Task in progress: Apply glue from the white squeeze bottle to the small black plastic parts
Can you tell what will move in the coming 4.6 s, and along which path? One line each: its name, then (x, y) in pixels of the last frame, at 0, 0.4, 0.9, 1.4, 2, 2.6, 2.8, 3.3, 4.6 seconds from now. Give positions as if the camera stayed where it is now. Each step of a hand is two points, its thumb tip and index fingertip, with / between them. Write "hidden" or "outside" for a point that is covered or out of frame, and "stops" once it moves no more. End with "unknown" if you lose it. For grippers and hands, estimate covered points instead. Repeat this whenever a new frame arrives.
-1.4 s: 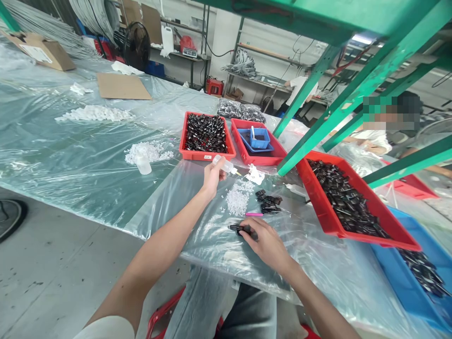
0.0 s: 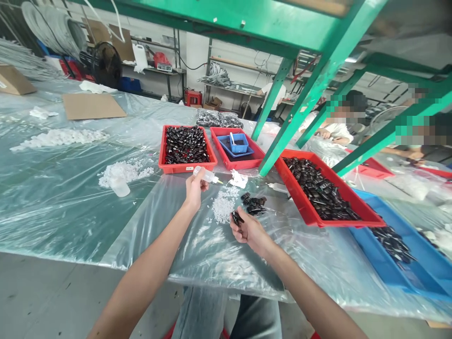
handful of small black plastic parts: (237, 218) (233, 204) (242, 200) (241, 198) (243, 199) (245, 200) (243, 199) (245, 203) (246, 203)
right hand: (236, 205)/(231, 219) (234, 196)/(232, 205) (241, 190)/(238, 197) (243, 192)/(239, 197) (243, 191)/(240, 197) (244, 189)/(243, 201) (243, 189)/(237, 197) (240, 195)/(245, 205) (242, 196)/(246, 205)

